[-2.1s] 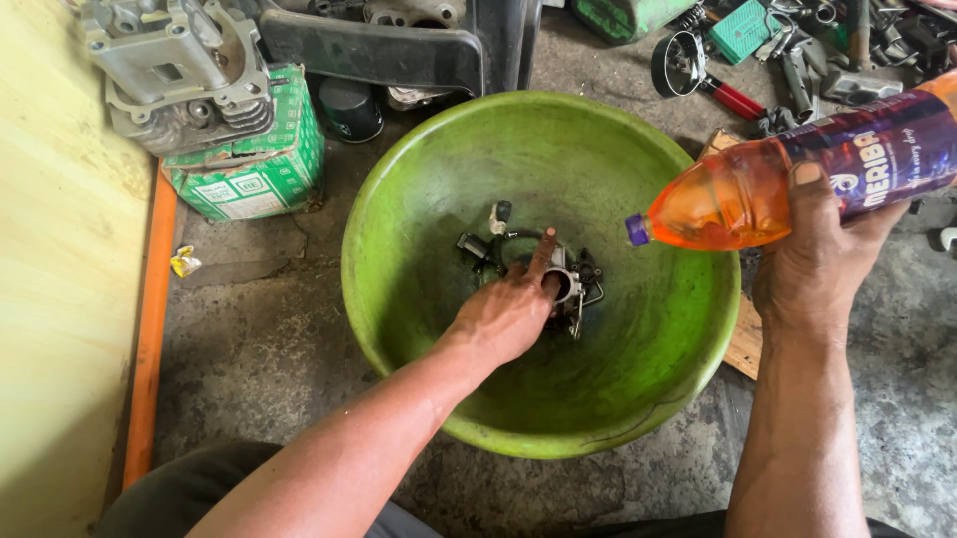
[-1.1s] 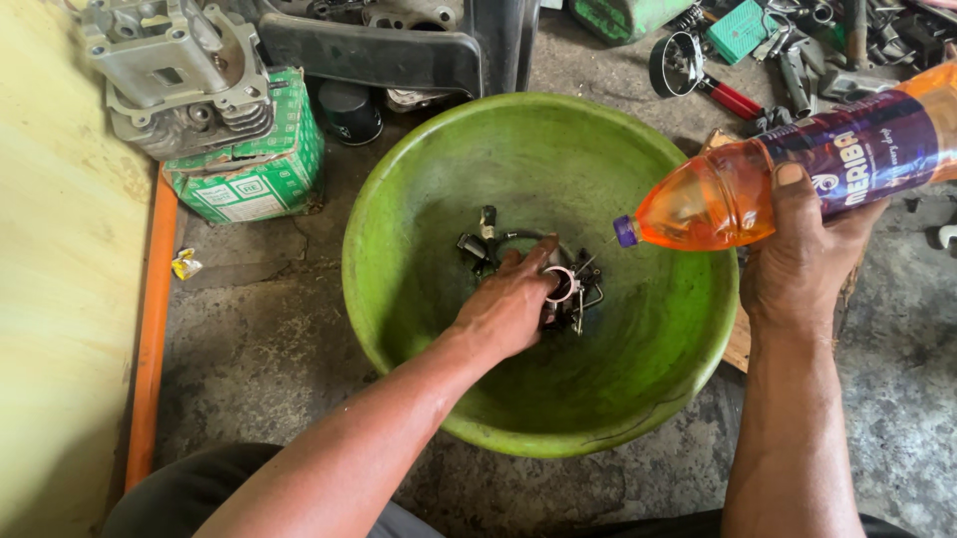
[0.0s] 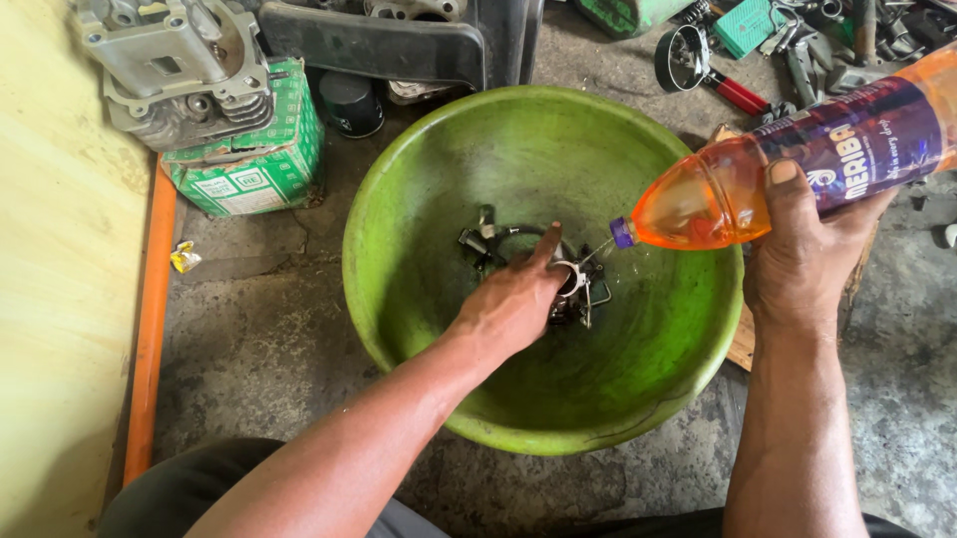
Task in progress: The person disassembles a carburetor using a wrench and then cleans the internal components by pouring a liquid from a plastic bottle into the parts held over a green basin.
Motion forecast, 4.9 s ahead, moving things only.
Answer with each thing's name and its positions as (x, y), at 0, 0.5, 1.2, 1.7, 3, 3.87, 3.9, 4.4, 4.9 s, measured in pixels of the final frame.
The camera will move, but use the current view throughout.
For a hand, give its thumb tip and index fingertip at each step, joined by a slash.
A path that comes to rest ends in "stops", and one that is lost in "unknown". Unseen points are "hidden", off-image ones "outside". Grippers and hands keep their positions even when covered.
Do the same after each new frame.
plastic bottle of orange liquid with purple label: (797, 167) (793, 166) (799, 166) (795, 166) (770, 160) (777, 160) (774, 158) (785, 164) (782, 162)
metal carburetor with attached cable: (556, 282) (555, 282) (557, 270) (561, 268) (560, 266) (546, 257) (544, 255) (546, 263) (550, 263)
left hand: (519, 296)/(552, 280) (557, 306)/(557, 297) (528, 296)/(553, 285) (573, 298)/(558, 297) (551, 296)/(545, 284) (559, 295)/(553, 279) (554, 293)/(551, 283) (512, 283)/(544, 263) (557, 286)/(556, 279)
right hand: (784, 172)/(858, 137) (780, 174)/(859, 138) (780, 177)/(871, 139) (773, 178)/(882, 138) (744, 189)/(868, 141) (754, 184)/(875, 132) (754, 185)/(875, 133) (764, 189)/(894, 142) (764, 202)/(889, 140)

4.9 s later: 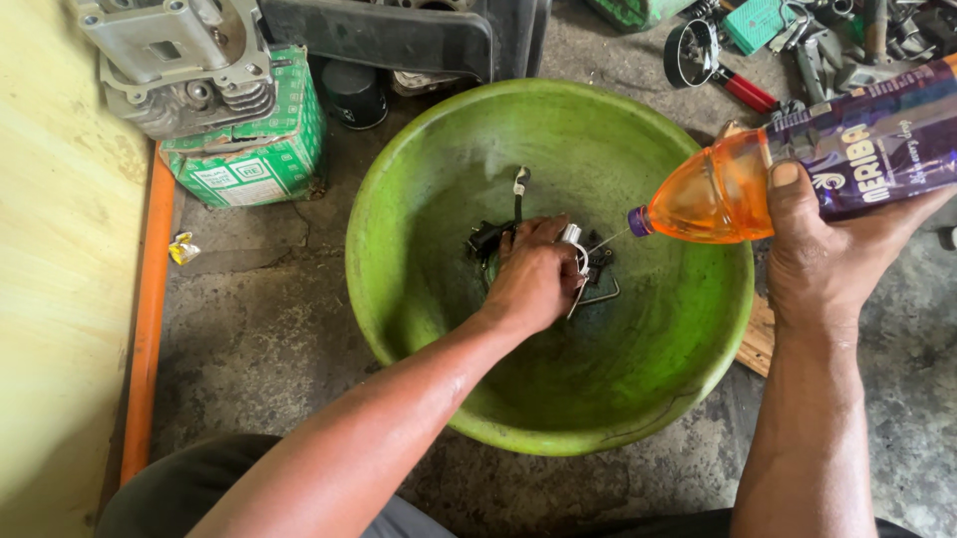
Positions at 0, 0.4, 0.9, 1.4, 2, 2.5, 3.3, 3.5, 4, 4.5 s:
plastic bottle of orange liquid with purple label: (808, 163) (804, 161) (831, 168) (891, 177) (936, 176) (952, 182) (882, 183) (877, 176) (878, 177) (867, 166)
metal carburetor with attached cable: (562, 260) (564, 260) (565, 262) (601, 161) (595, 162) (568, 262) (553, 276) (547, 277) (536, 273) (533, 268)
left hand: (568, 284)/(568, 276) (563, 291)/(573, 288) (561, 284)/(568, 227) (584, 194)/(611, 191) (598, 200)/(600, 161) (571, 296)/(556, 245) (553, 304)/(563, 271) (551, 296)/(531, 288) (540, 305)/(536, 286) (526, 293)/(522, 279)
right hand: (788, 204)/(920, 143) (783, 197)/(914, 140) (833, 175)/(909, 146) outside/(912, 142) outside outside (866, 179)/(912, 157) (868, 175)/(923, 151) (875, 178)/(943, 154) (873, 178)/(944, 149)

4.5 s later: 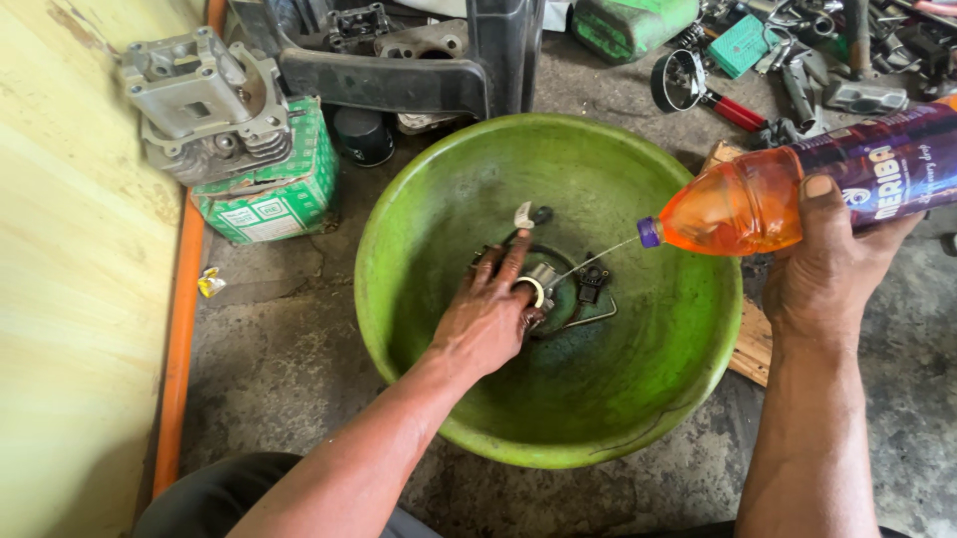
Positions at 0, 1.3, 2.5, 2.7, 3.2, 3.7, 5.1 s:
metal carburetor with attached cable: (525, 291) (544, 291) (532, 301) (539, 300) (550, 290) (555, 290) (550, 303)
left hand: (519, 315)/(516, 302) (565, 328)/(548, 316) (550, 302)/(562, 279) (559, 290)/(562, 282) (553, 313)/(560, 290) (561, 287)/(565, 262) (570, 316)/(557, 289)
right hand: (818, 193)/(884, 163) (784, 200)/(886, 158) (789, 202)/(893, 167) (798, 199)/(896, 168) (805, 202)/(918, 166) (828, 186)/(903, 162) (784, 188)/(863, 160)

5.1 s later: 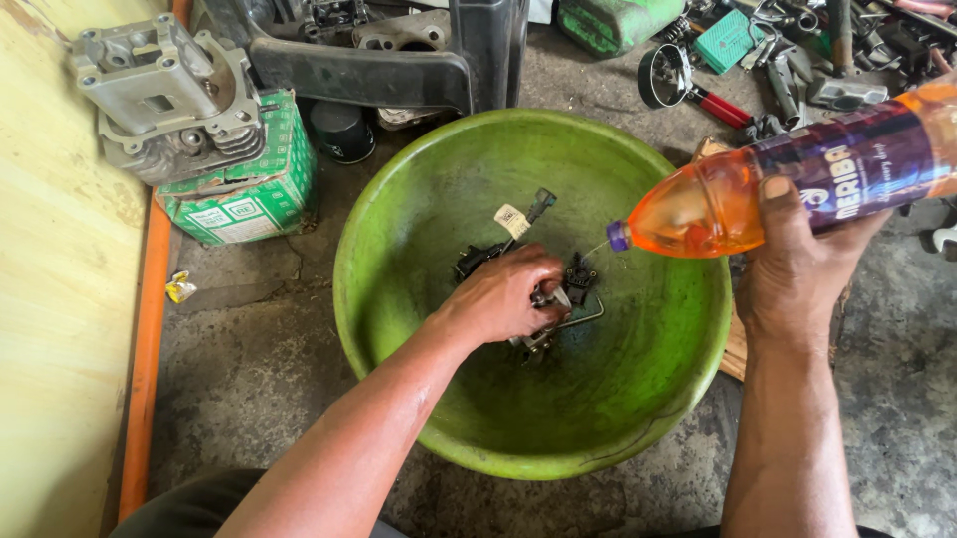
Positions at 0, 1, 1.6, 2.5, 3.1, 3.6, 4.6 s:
plastic bottle of orange liquid with purple label: (792, 179) (809, 180) (807, 182) (795, 188) (794, 187) (787, 185) (752, 186)
metal carburetor with attached cable: (538, 303) (535, 302) (519, 312) (523, 330) (543, 326) (535, 323) (542, 317)
left hand: (559, 316)/(545, 289) (557, 320)/(524, 279) (499, 305)/(513, 278) (509, 335)/(496, 320) (519, 318)/(517, 314) (521, 318)/(520, 307) (513, 320)/(510, 313)
right hand: (778, 185)/(857, 156) (813, 179)/(845, 152) (858, 183)/(813, 152) (843, 179)/(802, 153) (841, 184)/(795, 157) (833, 178)/(792, 150) (733, 201)/(833, 149)

